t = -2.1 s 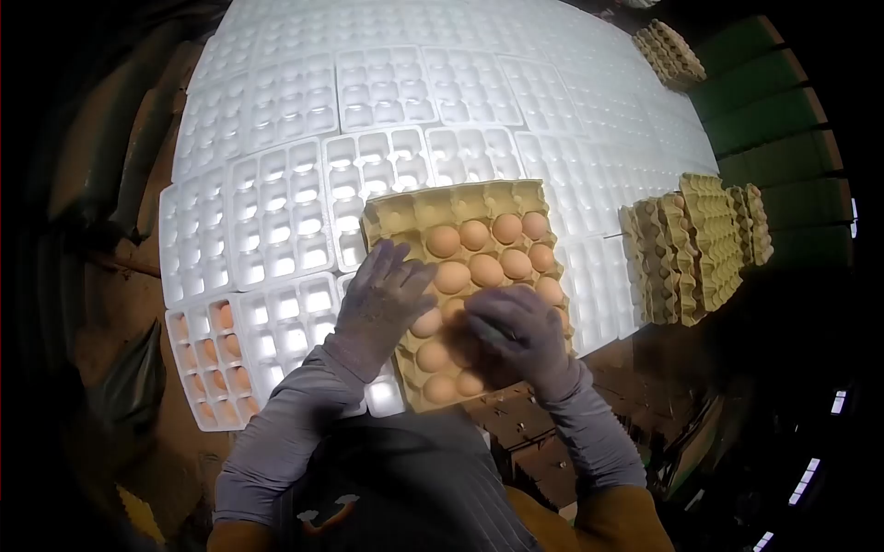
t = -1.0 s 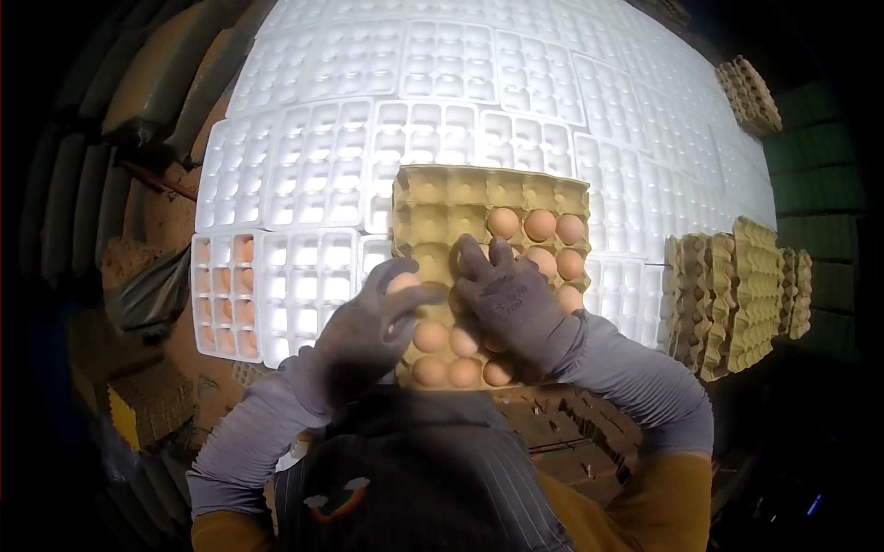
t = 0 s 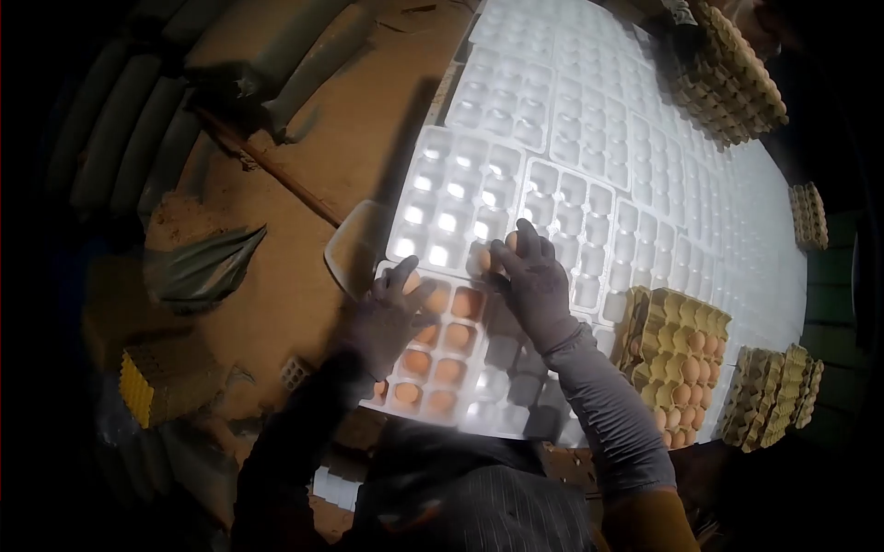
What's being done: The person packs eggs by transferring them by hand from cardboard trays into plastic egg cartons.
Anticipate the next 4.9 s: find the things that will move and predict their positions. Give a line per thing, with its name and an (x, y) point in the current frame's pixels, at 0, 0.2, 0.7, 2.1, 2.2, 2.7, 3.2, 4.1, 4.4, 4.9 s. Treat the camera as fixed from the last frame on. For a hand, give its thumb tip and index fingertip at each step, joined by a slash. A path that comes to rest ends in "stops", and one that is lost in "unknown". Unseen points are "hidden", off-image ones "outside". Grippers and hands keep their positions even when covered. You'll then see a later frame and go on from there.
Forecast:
handful of brown eggs: (407, 286) (411, 250) (427, 234) stops
handful of brown eggs: (495, 253) (452, 247) (485, 245) stops
handful of brown eggs: hidden hidden hidden (682, 367) (683, 366) (714, 357) (716, 363) (431, 186) (444, 173) (459, 171)
handful of brown eggs: hidden hidden hidden (716, 342) (739, 356) (732, 379) (731, 401) (469, 194) (499, 176) (501, 179)
left hand: (424, 311)/(426, 283) (428, 258)/(427, 233) (426, 188)/(402, 164) (694, 385)/(696, 359) (697, 380)/(696, 355) (725, 383)/(728, 365) (736, 364)/(719, 363) (448, 181)/(451, 164) (454, 134)/(464, 112) (651, 357)/(663, 347)
right hand: (497, 277)/(493, 247) (454, 272)/(436, 249) (507, 273)/(512, 230) (730, 352)/(728, 354) (760, 357)/(744, 352) (762, 374)/(741, 367) (748, 407)/(742, 384) (468, 199)/(457, 179) (499, 152)/(495, 120) (586, 440)/(596, 416)

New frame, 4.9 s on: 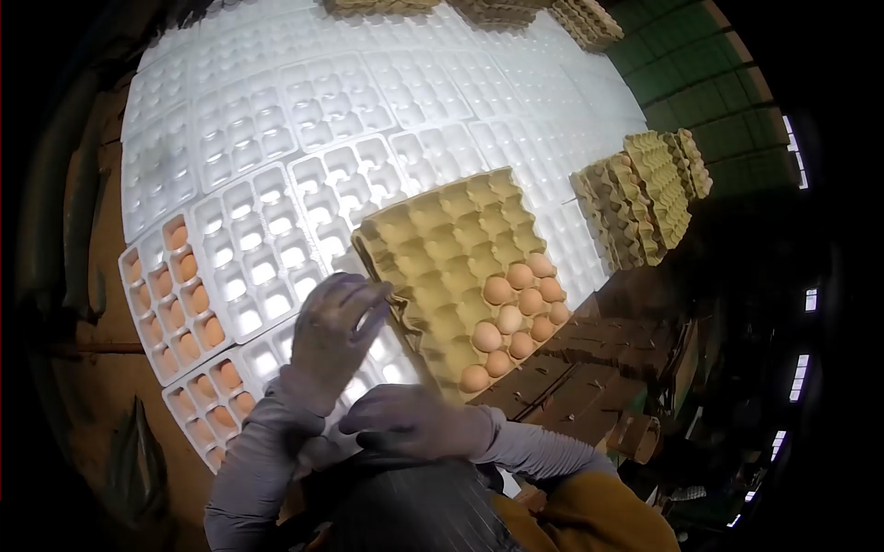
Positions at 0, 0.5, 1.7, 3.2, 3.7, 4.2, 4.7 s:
handful of brown eggs: hidden (476, 276) (490, 322) (141, 192) (139, 203) stops
handful of brown eggs: hidden (519, 275) (561, 270) (173, 170) (175, 178) stops
handful of brown eggs: hidden hidden hidden hidden (496, 345) (523, 359) (537, 354)
handful of brown eggs: hidden hidden hidden hidden (539, 293) (588, 281) (597, 279)
left hand: (381, 310)/(384, 291) (514, 280)/(498, 267) (542, 317)/(512, 300) (158, 143)/(152, 124) (303, 266)/(306, 231) (485, 388)/(482, 356) (506, 375)/(495, 346)
right hand: (366, 445)/(339, 427) (531, 286)/(523, 264) (579, 286)/(569, 262) (166, 154)/(151, 132) (366, 426)/(338, 400) (569, 298)/(562, 275) (591, 300)/(581, 282)

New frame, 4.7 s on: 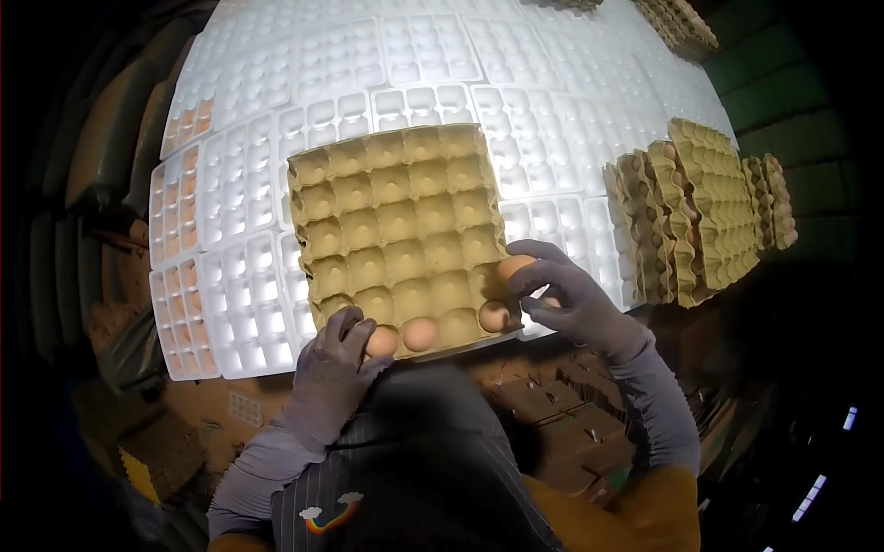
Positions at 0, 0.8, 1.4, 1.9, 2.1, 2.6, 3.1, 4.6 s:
yellow cardboard egg tray: (402, 237) (402, 237) (402, 237) (402, 237) (402, 237) (402, 237) (685, 167) (715, 185)
handful of brown eggs: (380, 341) (254, 317) (156, 147) (219, 99) (225, 103) (233, 102) stops
handful of brown eggs: (522, 276) (445, 277) (217, 139) (268, 80) (265, 82) (273, 89) stops
left hand: (383, 362)/(370, 319) (222, 293)/(291, 302) (172, 154)/(167, 143) (224, 92)/(220, 78) (233, 98)/(227, 82) (245, 230)/(236, 191) (487, 264)/(421, 166) (252, 182)/(267, 178)
right hand: (521, 309)/(509, 278) (475, 234)/(419, 254) (207, 147)/(217, 136) (258, 81)/(260, 68) (253, 82)/(254, 64) (495, 174)/(523, 146) (753, 229)/(763, 210) (331, 194)/(339, 175)

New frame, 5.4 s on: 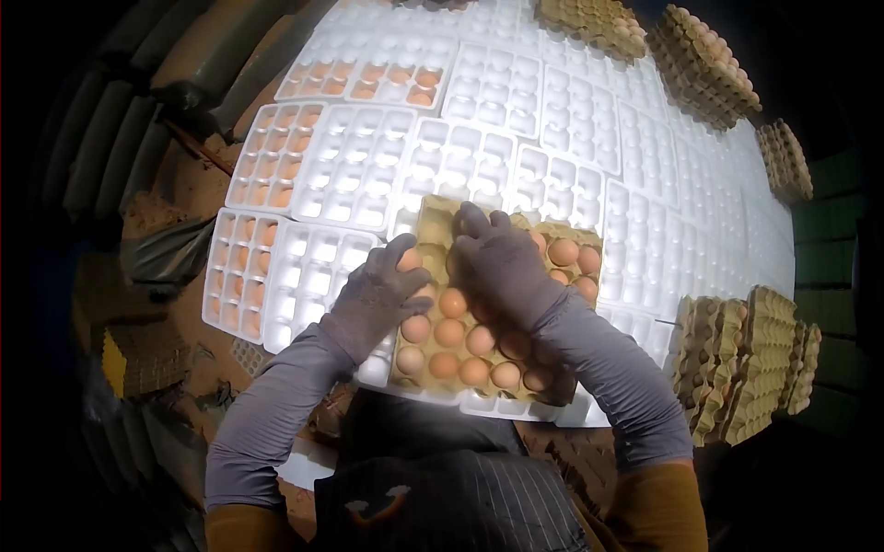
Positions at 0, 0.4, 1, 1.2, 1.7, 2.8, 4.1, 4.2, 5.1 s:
handful of brown eggs: (410, 262) (407, 269) (424, 265) (326, 133) (335, 138) stops
handful of brown eggs: (470, 248) (525, 271) (461, 178) (424, 128) (386, 102) (383, 125) stops
handful of brown eggs: hidden hidden hidden hidden hidden (497, 272) (543, 254) (553, 269) (341, 167)
handful of brown eggs: hidden hidden hidden hidden hidden (574, 270) (621, 291) (622, 298) (401, 170)
left hand: (426, 303)/(424, 280) (421, 304)/(420, 278) (403, 293)/(419, 267) (327, 132)/(319, 121) (323, 138)/(323, 118) (505, 283)/(516, 255) (557, 292)/(561, 263) (574, 289)/(558, 263) (340, 174)/(346, 153)
right hand: (456, 272)/(465, 250) (571, 243)/(505, 253) (449, 127)/(426, 148) (384, 128)/(406, 114) (357, 94)/(359, 76) (567, 261)/(571, 231) (627, 306)/(648, 265) (629, 312)/(645, 272) (367, 182)/(363, 166)

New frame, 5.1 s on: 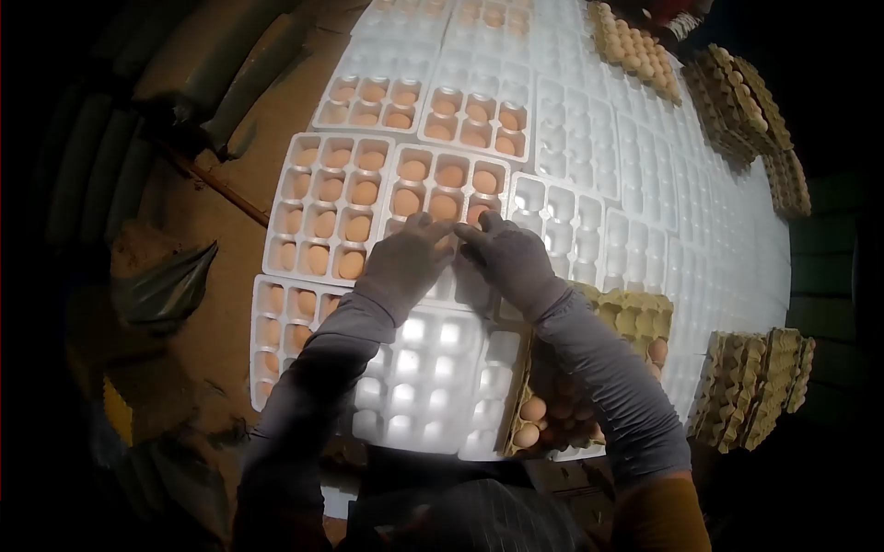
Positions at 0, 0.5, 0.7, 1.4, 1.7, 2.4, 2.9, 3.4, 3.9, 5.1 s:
handful of brown eggs: (431, 232) (407, 252) (407, 252) (407, 252) (407, 252) (407, 252) (407, 252) hidden hidden hidden
handful of brown eggs: (479, 224) (473, 269) (474, 267) (474, 267) (474, 267) (474, 267) (474, 267) hidden hidden hidden
handful of brown eggs: hidden hidden (546, 437) (532, 440) (530, 459) (473, 453) (360, 335) (381, 338) (387, 335) (387, 335)
handful of brown eggs: hidden hidden hidden (568, 349) (552, 375) (594, 360) (444, 307) (442, 291) (453, 337) (453, 337)
left hand: (444, 249)/(447, 221) (414, 259)/(408, 221) (465, 348)/(471, 320) (529, 447)/(526, 423) (538, 454)/(544, 427) (454, 454)/(468, 434) (381, 357)/(373, 332) (429, 354)/(423, 320) (617, 394)/(628, 376) (608, 423)/(620, 393)
right hand: (472, 256)/(464, 235) (492, 318)/(493, 283) (582, 384)/(588, 359) (586, 400)/(584, 375) (584, 432)/(581, 414) (612, 412)/(606, 387) (439, 352)/(423, 331) (442, 294)/(440, 248) (658, 397)/(670, 379) (657, 384)/(658, 368)

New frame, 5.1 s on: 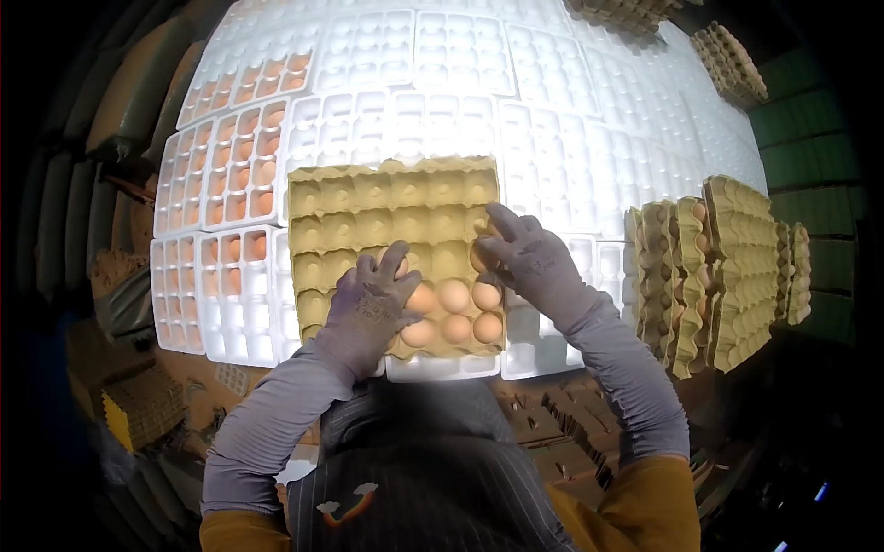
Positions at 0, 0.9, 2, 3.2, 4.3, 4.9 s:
handful of brown eggs: (398, 270) (190, 312) (220, 323) (220, 323) hidden hidden
handful of brown eggs: (486, 251) (250, 281) (261, 313) stops
handful of brown eggs: hidden (355, 341) hidden (435, 293) (193, 305) (288, 164)
handful of brown eggs: (477, 312) (477, 312) (477, 312) (491, 319) (297, 284) (344, 158)
left hand: (409, 320)/(417, 279) (206, 327)/(190, 307) (345, 338)/(350, 317) (449, 297)/(455, 279) (216, 313)/(210, 294) (305, 129)/(313, 102)
right hand: (498, 269)/(487, 244) (246, 294)/(238, 273) (374, 352)/(358, 324) (494, 328)/(492, 308) (283, 277)/(296, 267) (339, 158)/(348, 141)

